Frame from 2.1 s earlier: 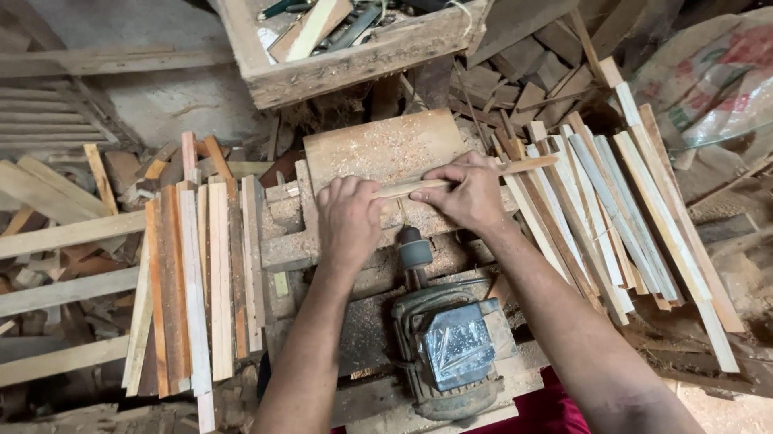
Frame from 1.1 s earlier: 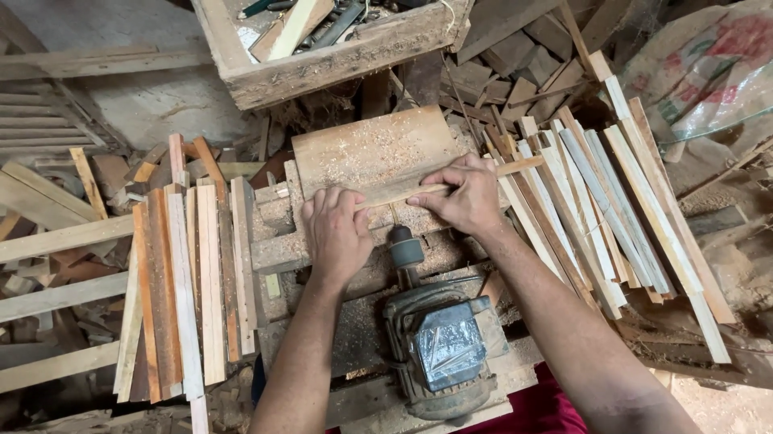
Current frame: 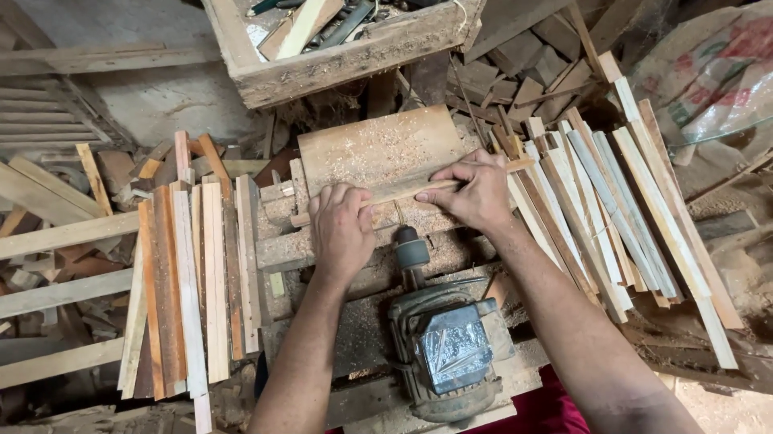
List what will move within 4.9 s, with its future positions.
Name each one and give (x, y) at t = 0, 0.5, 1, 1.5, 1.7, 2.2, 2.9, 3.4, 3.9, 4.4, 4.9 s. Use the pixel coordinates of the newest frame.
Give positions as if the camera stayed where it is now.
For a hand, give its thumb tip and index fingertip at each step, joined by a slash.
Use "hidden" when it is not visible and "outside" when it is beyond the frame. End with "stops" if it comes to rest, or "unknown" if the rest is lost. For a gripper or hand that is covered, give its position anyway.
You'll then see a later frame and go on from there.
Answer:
light brown wooden strip: (413, 192) (399, 185) (395, 191) (396, 199) (397, 201) (380, 194) (379, 203) (367, 193) (360, 201) stops

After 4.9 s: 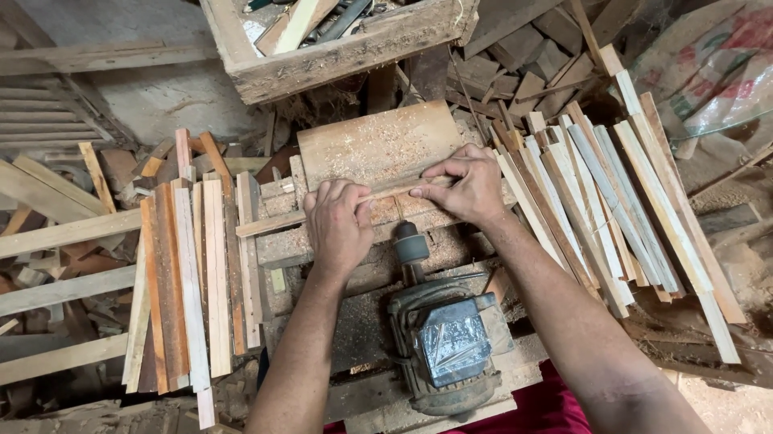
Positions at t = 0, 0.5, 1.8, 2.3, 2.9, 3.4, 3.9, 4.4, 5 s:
light brown wooden strip: (359, 199) (358, 199) (345, 191) (338, 200) (337, 201) (337, 206) (338, 208) (335, 210) (320, 206)
left hand: (369, 204)/(367, 197) (369, 205)/(367, 197) (348, 200)/(355, 191) (364, 201)/(364, 195) (364, 204)/(364, 195) (366, 205)/(365, 197) (365, 207)/(365, 198) (363, 211)/(365, 201) (366, 201)/(368, 191)

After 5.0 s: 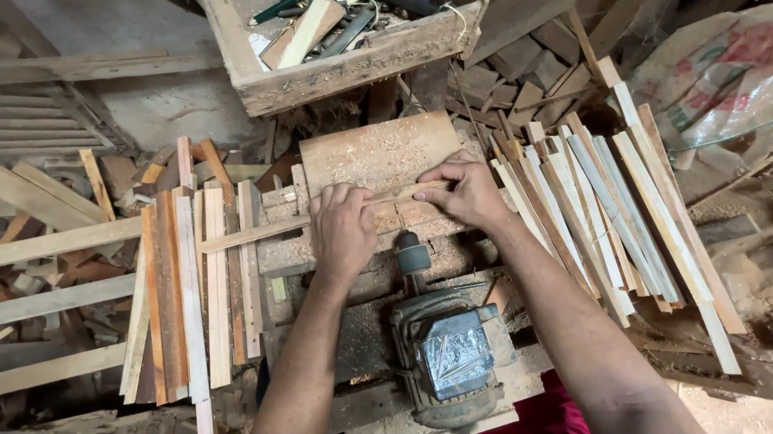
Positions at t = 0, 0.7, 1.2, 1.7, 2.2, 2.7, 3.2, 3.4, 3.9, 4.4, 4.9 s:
light brown wooden strip: (322, 216) (321, 219) (321, 222) (322, 223) (320, 210) (265, 203) (189, 268) (189, 263) (206, 281) stops
pale beige wooden strip: (585, 246) (585, 246) (585, 246) (585, 246) (585, 246) hidden hidden hidden hidden (603, 238) (598, 225)
left hand: (367, 210)/(369, 200) (371, 211)/(372, 203) (372, 213)/(372, 205) (373, 214)/(372, 206) (358, 205)/(353, 191) (257, 269)/(244, 259) (212, 318)/(195, 321) (214, 317)/(192, 316) (463, 222)/(462, 189) (571, 252)/(565, 231) (531, 160)/(492, 152)
right hand: (418, 198)/(422, 180) (419, 202)/(424, 184) (420, 204)/(424, 187) (420, 203)/(424, 187) (415, 191)/(418, 173) (244, 231)/(267, 243) (175, 283)/(198, 260) (189, 273)/(203, 255) (483, 201)/(485, 191) (578, 249)/(595, 244) (568, 225)/(565, 215)

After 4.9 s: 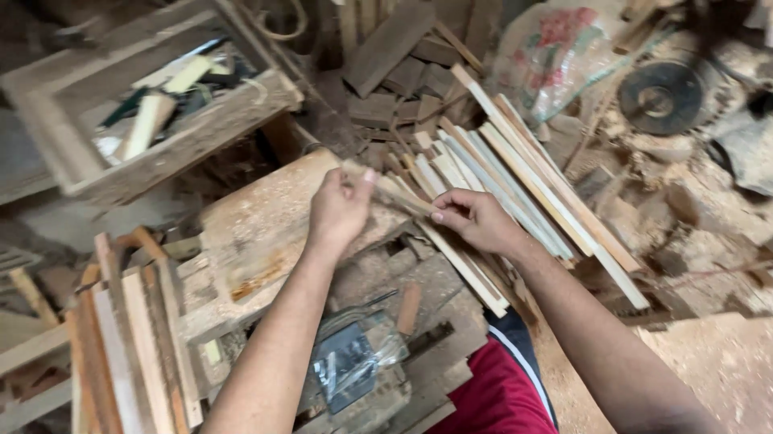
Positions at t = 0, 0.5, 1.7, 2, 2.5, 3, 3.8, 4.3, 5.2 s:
pale beige wooden strip: (437, 215) (322, 217) (318, 222) (316, 218) (317, 217) (321, 220) (323, 223) (311, 218) (309, 227)
left hand: (373, 175)/(352, 174) (247, 250)/(236, 233) (267, 254)/(273, 243) (271, 252)/(273, 243) (276, 253)/(275, 242) (278, 253)/(275, 244) (276, 254)/(278, 247) (264, 255)/(267, 242) (264, 261)/(264, 250)
right hand: (433, 218)/(430, 210) (335, 233)/(335, 210) (310, 238)/(311, 216) (305, 233)/(314, 217) (309, 233)/(318, 217) (310, 236)/(320, 221) (314, 239)/(322, 225) (306, 230)/(313, 209) (311, 237)/(321, 218)

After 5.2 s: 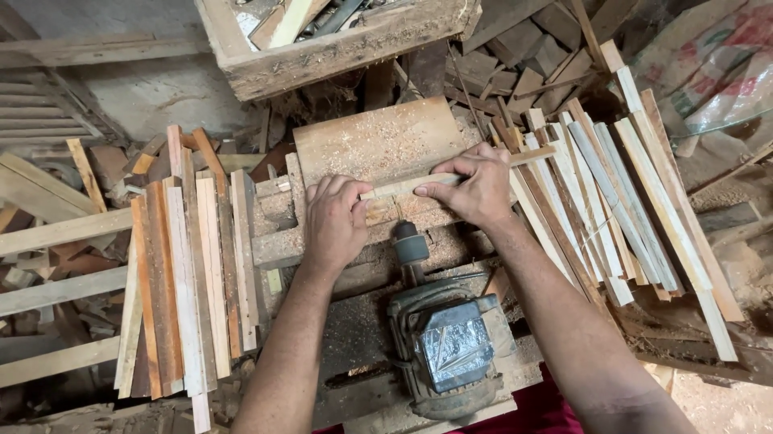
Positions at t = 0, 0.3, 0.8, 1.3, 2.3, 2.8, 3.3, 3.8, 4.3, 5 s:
pale beige wooden strip: (435, 181) (437, 183) (438, 184) (442, 186) (421, 183) (420, 189) (406, 178) (406, 185) (408, 192) (393, 184)
left hand: (364, 204)/(369, 192) (364, 205)/(369, 193) (368, 207)/(370, 196) (368, 209)/(370, 198) (360, 203)/(363, 195) (362, 205)/(364, 199) (349, 198)/(349, 187) (368, 197)/(370, 192) (369, 203)/(373, 199) (368, 198)/(365, 188)

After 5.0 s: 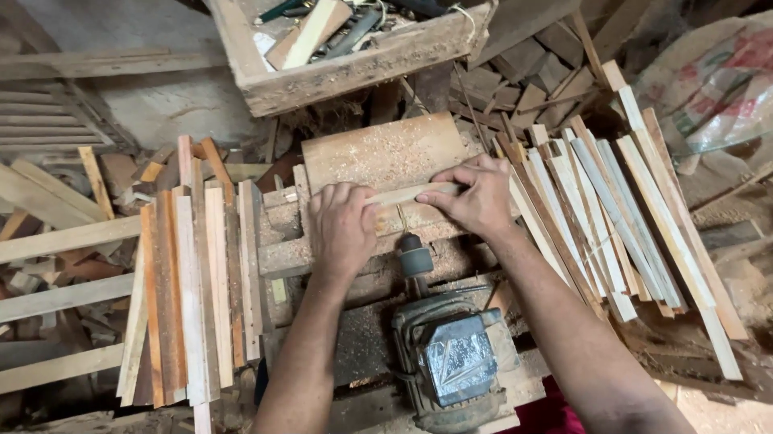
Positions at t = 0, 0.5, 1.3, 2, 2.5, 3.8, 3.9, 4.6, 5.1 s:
pale beige wooden strip: (397, 197) (400, 201) (396, 194) (400, 201) (400, 203) (384, 202) (384, 203) (384, 208) (373, 201)

